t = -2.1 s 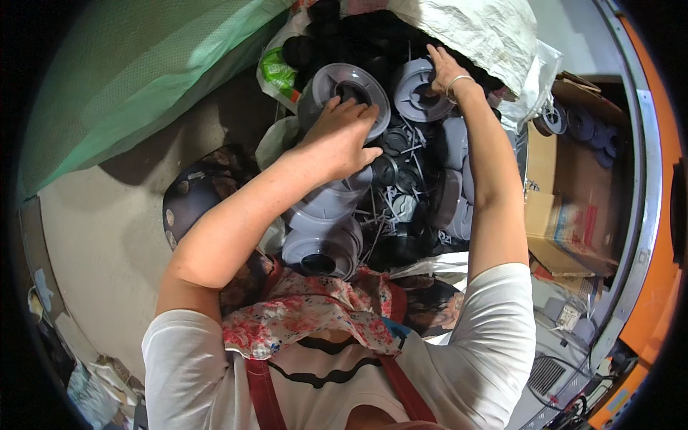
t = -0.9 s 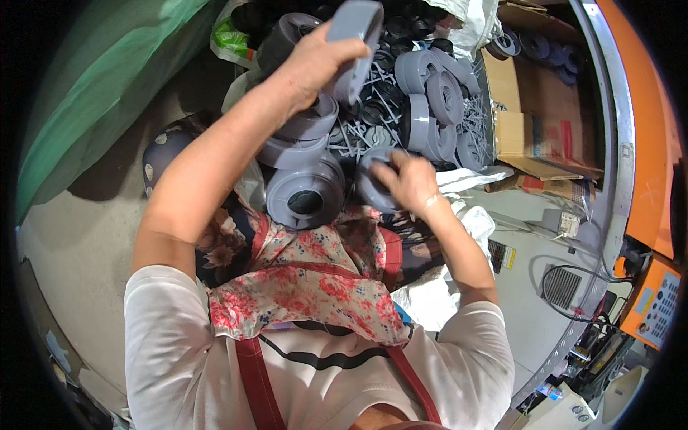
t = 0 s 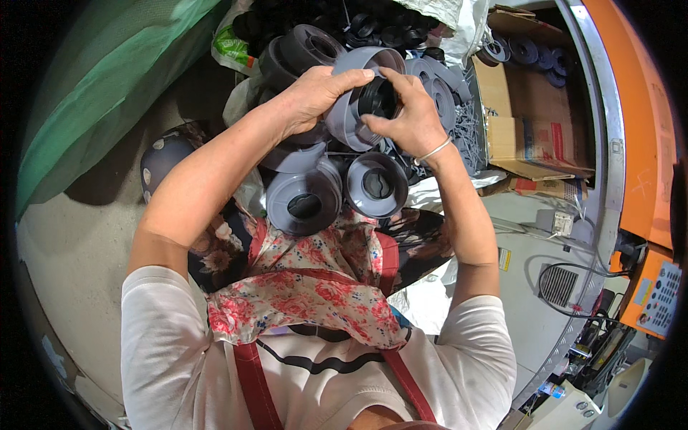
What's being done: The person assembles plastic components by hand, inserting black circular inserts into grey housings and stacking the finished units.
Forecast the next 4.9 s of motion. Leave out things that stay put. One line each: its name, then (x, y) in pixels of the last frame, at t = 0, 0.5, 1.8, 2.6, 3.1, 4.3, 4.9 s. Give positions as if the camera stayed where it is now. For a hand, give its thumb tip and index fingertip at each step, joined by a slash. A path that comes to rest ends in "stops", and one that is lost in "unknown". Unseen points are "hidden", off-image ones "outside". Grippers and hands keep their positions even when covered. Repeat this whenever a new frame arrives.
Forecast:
grey round housing: (365, 97) (367, 97) (309, 56) stops
grey round housing: hidden hidden (359, 69) (381, 99) (386, 92) (320, 32) (320, 32)
grey round housing: hidden hidden hidden hidden hidden (373, 69) (403, 109)
black circular insert: hidden hidden hidden (392, 101) (402, 98) (327, 23) (327, 23)
left hand: (370, 73)/(375, 82) (376, 83)/(380, 86) (375, 62)/(370, 66) (381, 85)/(387, 86) (386, 125)/(384, 97) (392, 89)/(384, 81) (396, 92)/(399, 95)
right hand: (369, 120)/(384, 68) (374, 101)/(390, 85) (391, 75)/(392, 74) (382, 123)/(404, 80) (402, 95)/(381, 122) (390, 113)/(395, 110) (397, 134)/(414, 87)

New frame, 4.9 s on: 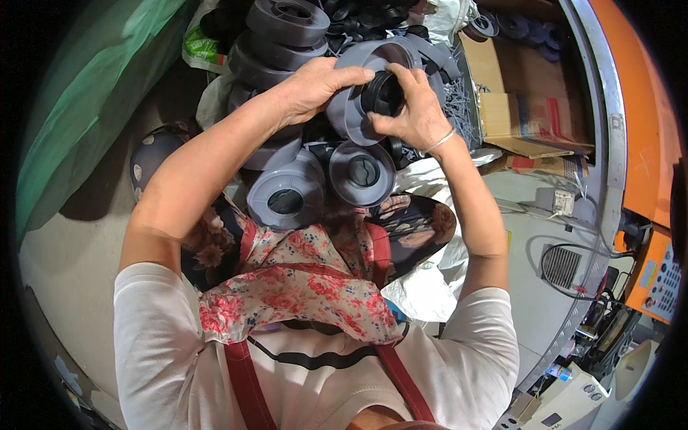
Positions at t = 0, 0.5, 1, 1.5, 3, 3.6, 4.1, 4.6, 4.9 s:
grey round housing: (361, 173) (361, 173) (359, 169) (373, 96) (343, 150) stops
grey round housing: (373, 90) (373, 61) (349, 99) hidden (289, 14) stops
grey round housing: hidden hidden hidden (422, 120) (391, 100) (384, 76) (326, 70) stops
grey round housing: hidden hidden hidden hidden hidden hidden (415, 117) (379, 84) (377, 84)
black circular insert: hidden hidden hidden hidden (399, 102) (393, 81) hidden hidden hidden
left hand: (369, 73)/(375, 76) (380, 93)/(372, 55) (367, 118)/(361, 89) (379, 83)/(375, 82) (387, 81)/(393, 92) (386, 96)/(374, 84) (383, 96)/(371, 82) (389, 64)/(385, 71) (392, 75)/(387, 82)
right hand: (376, 117)/(391, 66) (382, 122)/(404, 109) (373, 170)/(389, 153) (423, 102)/(428, 111) (385, 121)/(415, 77) (416, 88)/(389, 124) (395, 125)/(413, 112) (371, 155)/(382, 145) (416, 115)/(429, 109)

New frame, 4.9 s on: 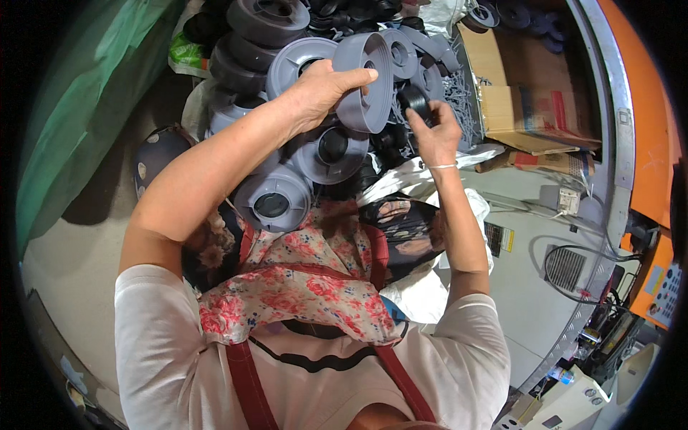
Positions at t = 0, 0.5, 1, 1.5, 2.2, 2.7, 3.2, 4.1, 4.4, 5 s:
grey round housing: (363, 83) (386, 106) (379, 84) (317, 64) (340, 58) stops
grey round housing: hidden hidden hidden (398, 58) (412, 87) (396, 51) (407, 112) (318, 6) (361, 42) (361, 42)
grey round housing: hidden hidden hidden hidden hidden (408, 125) (400, 121) (382, 115) (406, 93) (381, 94)
black circular insert: (415, 104) (398, 110) (389, 88) (320, 56) (343, 48) stops
black circular insert: hidden hidden hidden hidden hidden hidden (419, 113) outside (364, 39) (364, 39)
left hand: (376, 73)/(374, 81) (383, 92)/(392, 95) (385, 97)/(389, 79) (340, 107)/(343, 66) (403, 113)/(438, 92) (439, 93)/(414, 73) (436, 122)/(435, 120) (374, 58)/(366, 8) (421, 90)/(397, 69) (409, 84)/(392, 89)
right hand: (409, 112)/(423, 106) (392, 134)/(405, 79) (387, 120)/(405, 86) (397, 82)/(421, 65) (433, 129)/(427, 96) (408, 127)/(417, 110) (434, 145)/(452, 108) (391, 133)/(409, 101) (389, 131)/(402, 101) (417, 135)/(423, 137)

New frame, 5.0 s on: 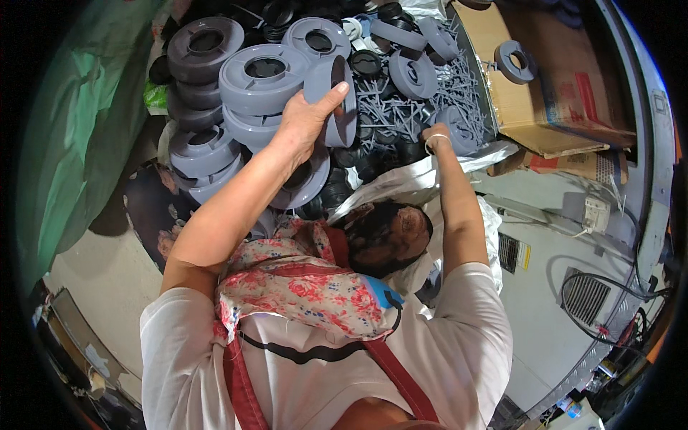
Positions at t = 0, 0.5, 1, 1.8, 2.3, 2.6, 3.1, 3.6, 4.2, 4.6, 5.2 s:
grey round housing: (331, 101) (335, 106) (370, 130) (367, 156) (371, 116) stops
grey round housing: hidden hidden hidden (396, 33) (390, 56) (365, 115) (365, 149) (355, 159) (370, 133) (364, 128) (361, 181)
black circular insert: hidden (425, 108) (384, 132) (372, 154) (374, 115) stops
black circular insert: hidden hidden hidden hidden hidden (376, 106) (382, 147) (368, 167) (382, 137) (373, 145) (359, 172)
left hand: (347, 87)/(339, 94) (357, 106)/(351, 102) (357, 129)/(368, 123) (353, 188)/(354, 149) (351, 71)/(355, 81) (351, 109)/(360, 108) (338, 138)/(355, 135) (328, 142)/(350, 143) (356, 157)/(369, 127) (358, 165)/(361, 115) (349, 172)/(355, 139)
right hand: (421, 133)/(429, 135) (429, 111)/(434, 109) (380, 166)/(380, 109) (397, 52)/(410, 25) (379, 93)/(384, 88) (375, 121)/(376, 84) (392, 133)/(396, 125) (374, 188)/(357, 142) (369, 143)/(372, 144) (395, 122)/(380, 163) (357, 76)/(383, 53)

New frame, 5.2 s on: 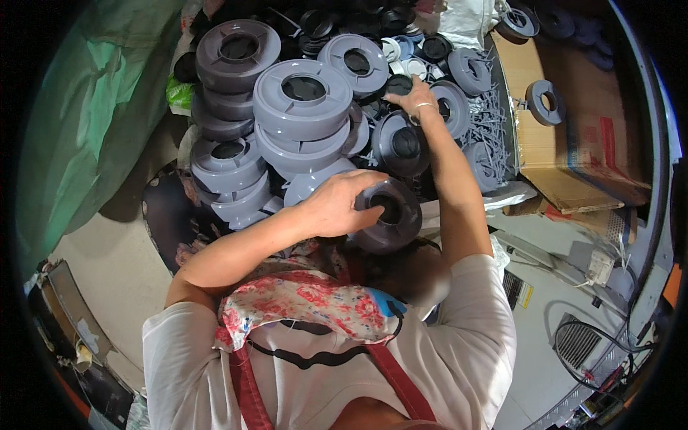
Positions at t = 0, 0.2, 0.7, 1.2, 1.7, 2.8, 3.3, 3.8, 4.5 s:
grey round housing: (448, 109) (448, 109) (378, 127) (390, 171) (393, 166) (392, 158) (298, 52) (364, 45) (364, 45)
grey round housing: (483, 169) (483, 169) (483, 169) (483, 169) (483, 169) (483, 169) (474, 158) (463, 131) (413, 118)
black circular insert: (399, 86) (418, 79) (432, 167) (403, 188) (411, 170) (402, 164) (302, 44) (365, 38) (365, 38)
left hand: (376, 210)/(386, 177) (381, 177)/(386, 159) (393, 153)/(399, 149) (376, 209)/(388, 200) (385, 228)/(400, 198) (391, 216)/(396, 195) (344, 134)/(343, 80) (434, 131)/(422, 119) (407, 114)/(415, 116)
right hand: (389, 100)/(417, 78) (405, 95)/(432, 74) (416, 220)/(449, 163) (409, 236)/(403, 190) (404, 214)/(417, 170) (405, 190)/(402, 201) (467, 173)/(485, 157) (513, 127)/(489, 120) (484, 135)/(482, 133)

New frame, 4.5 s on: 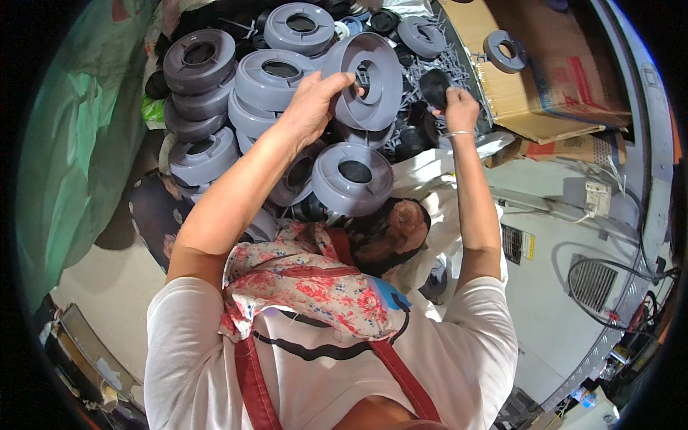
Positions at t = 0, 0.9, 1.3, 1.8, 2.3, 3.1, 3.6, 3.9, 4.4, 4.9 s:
grey round housing: (363, 82) (370, 93) (240, 30) (265, 21) stops
grey round housing: hidden hidden (443, 122) (438, 100) (367, 119) (327, 161) (272, 42) (226, 39) stops
grey round housing: (421, 37) (421, 37) (421, 37) (421, 37) (421, 37) (421, 37) (421, 37) (420, 34) (416, 75) (341, 109)
black circular insert: (435, 88) (387, 100) (326, 56) (261, 21) stops
black circular insert: hidden hidden (414, 143) (477, 98) (447, 108) (344, 158) (262, 69) (225, 33) stops
left hand: (351, 75)/(362, 78) (366, 134)/(361, 101) (285, 75)/(264, 36) (364, 113)/(362, 102) (338, 107)/(337, 105) (303, 141)/(324, 135) (290, 103)/(246, 39) (246, 74)/(234, 36) (264, 84)/(268, 53) (315, 116)/(328, 115)
right hand: (444, 89)/(442, 88) (407, 93)/(394, 126) (422, 134)/(438, 120) (469, 93)/(456, 88) (446, 97)/(436, 90) (366, 176)/(329, 124) (384, 102)/(404, 79) (409, 59)/(429, 45) (412, 82)/(424, 76) (384, 63)/(383, 72)

